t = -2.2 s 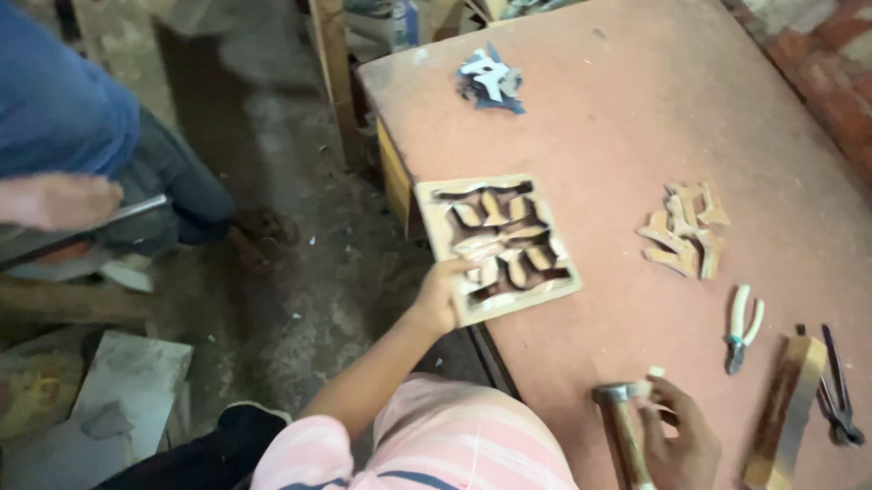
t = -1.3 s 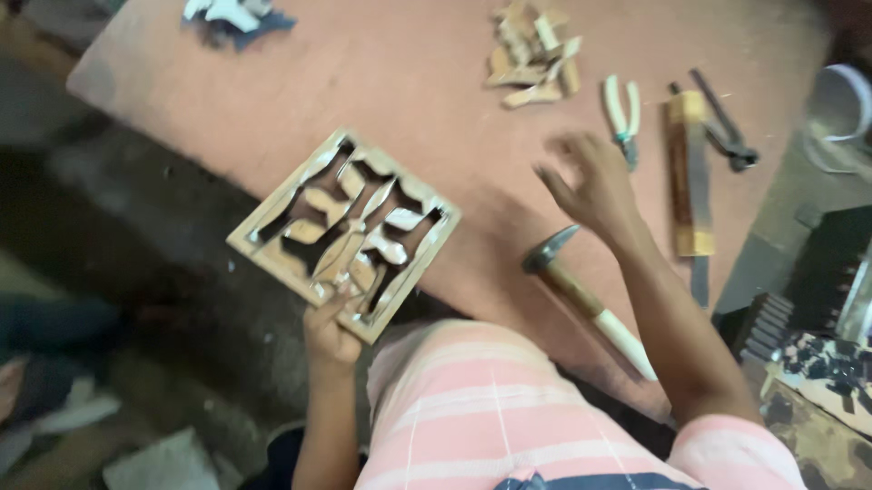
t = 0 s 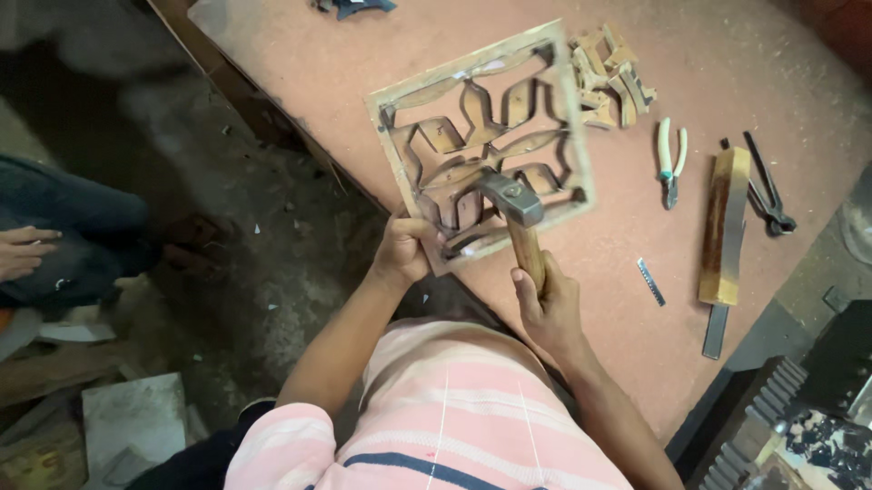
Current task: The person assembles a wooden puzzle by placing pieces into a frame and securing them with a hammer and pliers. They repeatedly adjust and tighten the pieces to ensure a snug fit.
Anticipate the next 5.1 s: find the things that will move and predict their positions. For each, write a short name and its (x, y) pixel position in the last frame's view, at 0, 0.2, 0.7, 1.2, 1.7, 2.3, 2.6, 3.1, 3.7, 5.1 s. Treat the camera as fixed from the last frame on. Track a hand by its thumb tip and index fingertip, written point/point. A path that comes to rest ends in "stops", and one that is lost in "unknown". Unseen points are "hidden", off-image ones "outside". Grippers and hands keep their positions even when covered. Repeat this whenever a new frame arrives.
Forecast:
square wooden cutout frame: (481, 147) (479, 145) (487, 131) (492, 148) (487, 160) (490, 158) (478, 149) (468, 147) (457, 141) (475, 160)
hammer with white grip: (526, 245) (581, 280) (526, 271) (547, 272) (539, 272) (544, 272) (569, 256) (538, 240) (538, 227) (523, 248)
left hand: (432, 233)/(440, 202) (432, 230)/(440, 197) (439, 227)/(440, 193) (426, 220)/(440, 171) (425, 222)/(456, 154) (433, 223)/(446, 171) (435, 215)/(430, 157) (449, 204)/(428, 139) (425, 202)/(410, 145) (445, 206)/(436, 178)
right hand: (527, 278)/(530, 282) (549, 303)/(549, 298) (512, 294)/(530, 296) (543, 297)/(552, 289) (527, 283)/(529, 262) (533, 276)/(540, 263) (556, 275)/(554, 285) (533, 250)/(528, 257) (540, 242)/(522, 248) (509, 247)/(512, 265)

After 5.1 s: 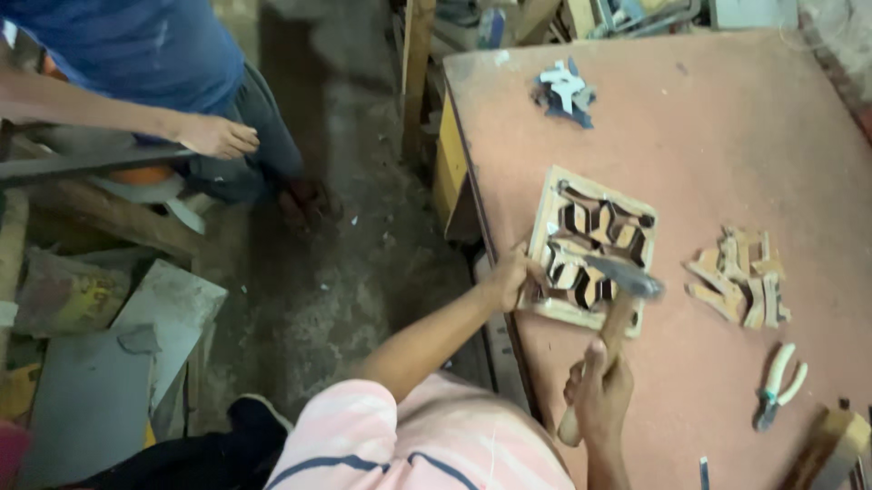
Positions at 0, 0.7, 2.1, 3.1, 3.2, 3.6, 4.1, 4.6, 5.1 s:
square wooden cutout frame: (590, 252) (593, 255) (620, 227) (666, 243) (653, 256) (622, 243) (594, 178) (574, 214) (645, 284)
hammer with white grip: (609, 338) (611, 337) (614, 323) (618, 306) (627, 350) (631, 480) (676, 466) stops
wooden piece with black stripes: hidden hidden hidden hidden hidden hidden (675, 276) (781, 257) (781, 257)
left hand: (543, 272)/(547, 248) (553, 279)/(562, 250) (544, 253)/(578, 206) (577, 250)/(629, 212) (572, 254)/(631, 211) (561, 242)/(597, 205) (514, 192)/(522, 168) (495, 232)/(508, 207) (582, 202)/(575, 221)
right hand: (595, 330)/(585, 348) (604, 337)/(590, 358) (599, 342)/(598, 356) (602, 339)/(617, 333) (609, 365)/(622, 368) (617, 483)/(646, 487) (579, 310)/(605, 286) (676, 306)/(676, 292) (717, 370)/(688, 358)

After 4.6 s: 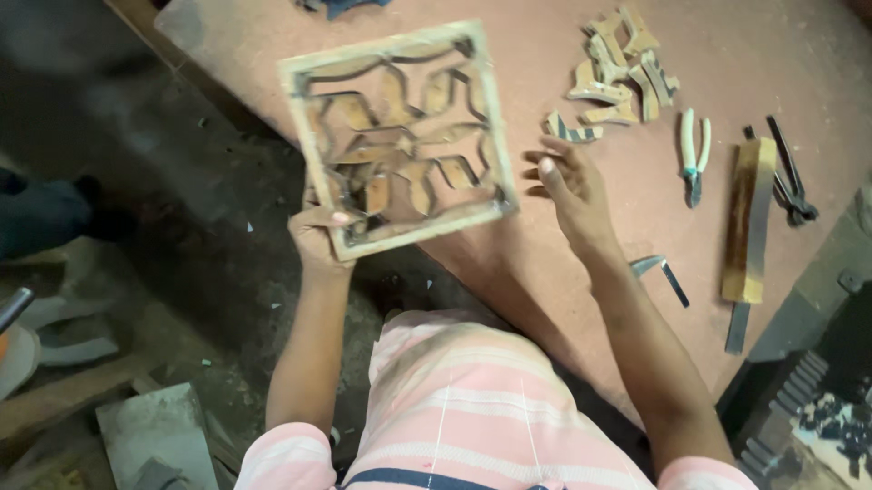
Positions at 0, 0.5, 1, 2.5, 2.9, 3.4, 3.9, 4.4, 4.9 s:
square wooden cutout frame: (399, 139) (512, 159) (451, 223) (458, 194) (443, 181) (443, 181) (457, 173) (438, 167) (444, 167)
white-handled pliers: (694, 159) (694, 159) (694, 159) (685, 137) (632, 132) stops
black iron pincers: (789, 180) (789, 180) (789, 180) (789, 180) (751, 140) (767, 133) (532, 95) (381, 62) (303, 54)
bent dark metal insert: hidden hidden hidden hidden hidden (401, 145) (401, 145) (401, 145) (381, 123)
left hand: (338, 216)/(331, 180) (396, 122)/(412, 139) (357, 176)/(415, 165) (400, 209)/(343, 179) (395, 279)/(351, 243) (411, 318)/(375, 286) (468, 281)/(479, 235) (470, 225)/(437, 160) (470, 231)/(433, 163)
right hand: (548, 167)/(543, 147) (615, 208)/(587, 208) (525, 278)/(527, 257) (659, 149)/(669, 137) (741, 144)/(767, 106) (750, 112)/(755, 115) (631, 10)/(593, 28) (471, 16)/(443, 3) outside/(419, 8)

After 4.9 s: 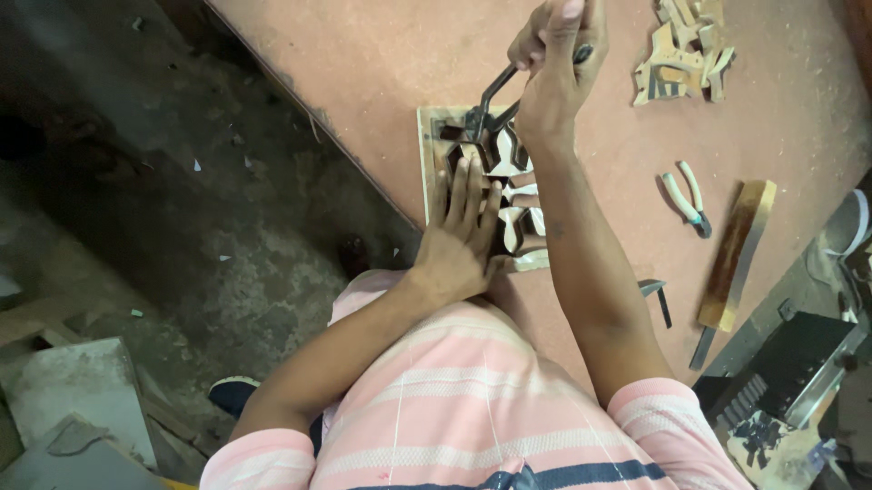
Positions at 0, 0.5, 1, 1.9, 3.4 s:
black iron pincers: (507, 98) (503, 87) (490, 81) (663, 67) (624, 93)
bent dark metal insert: (466, 135) (467, 137) (467, 136) (574, 130) (561, 24)
bent dark metal insert: (526, 144) (526, 144) (526, 144) (526, 144) (554, 119)
left hand: (505, 262)/(491, 184) (507, 265)/(493, 188) (505, 269)/(491, 190) (497, 269)/(482, 191) (511, 200)/(502, 165)
right hand: outside/(553, 28) outside/(546, 11) outside (752, 55)/(724, 80) (617, 65)/(603, 81)

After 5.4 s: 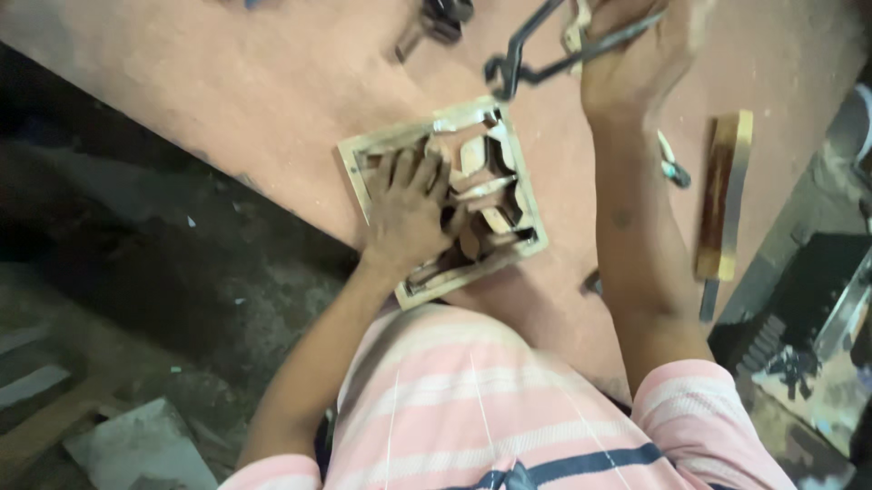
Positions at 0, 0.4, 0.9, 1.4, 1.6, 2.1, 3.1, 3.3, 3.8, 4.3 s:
black iron pincers: hidden (534, 133) (507, 140) (476, 124) (459, 119) (460, 115) (527, 153) (532, 206) (551, 237) (638, 233)
bent dark metal insert: (484, 166) (484, 166) (472, 171) (471, 167) (471, 166) (478, 162) (498, 177) (488, 172) (501, 195) (541, 190)
left hand: (462, 210)/(443, 165) (458, 206)/(444, 168) (459, 204)/(446, 170) (454, 199)/(440, 164) (453, 200)/(438, 168) (454, 200)/(440, 165) (486, 127)/(486, 83) (483, 121)/(477, 76) (474, 115)/(480, 74) (529, 245)/(544, 209)

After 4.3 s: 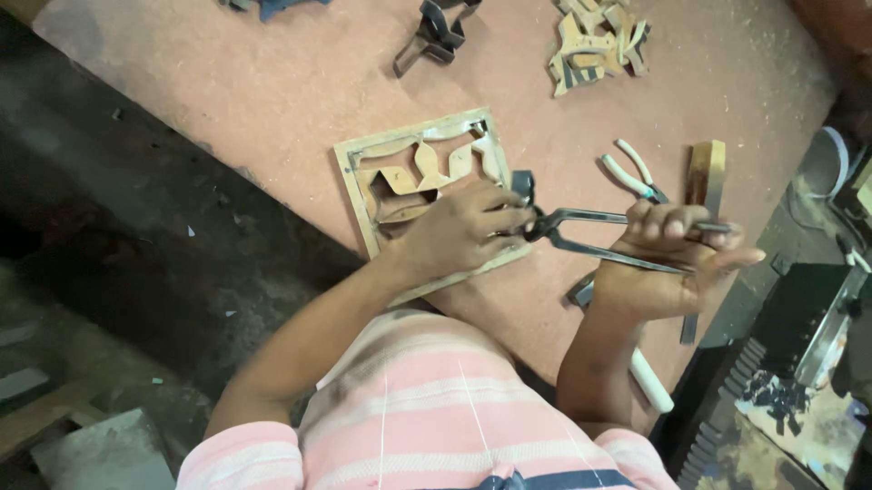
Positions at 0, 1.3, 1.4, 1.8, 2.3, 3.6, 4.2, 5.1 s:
square wooden cutout frame: (433, 204) (429, 200) (428, 195) (420, 184) (429, 192) (444, 198) (427, 197) (438, 173)
black iron pincers: (606, 234) (539, 238) (537, 236) (510, 248) (518, 257) (618, 329) (578, 274) (523, 182)
bent dark metal insert: (520, 197) hidden hidden hidden hidden (480, 43) (480, 43) hidden
bent dark metal insert: hidden (486, 243) (484, 240) (474, 235) (483, 238) (461, 56) stops
bent dark metal insert: (481, 205) (481, 205) (481, 205) (481, 205) (481, 205) (481, 205) (481, 205) (499, 202)
left hand: (506, 246)/(520, 212) (466, 178)/(476, 140) (464, 170)/(471, 128) (452, 156)/(464, 118) (460, 159)/(471, 119) (461, 206)/(460, 192) (484, 247)/(454, 163) (482, 253)/(452, 161)
right hand: (760, 268)/(706, 248) (614, 258)/(572, 210) (601, 259)/(572, 214) (526, 265)/(525, 253) (516, 281)/(518, 283) (674, 348)/(700, 315) (680, 280)/(643, 245) (563, 128)/(542, 136)

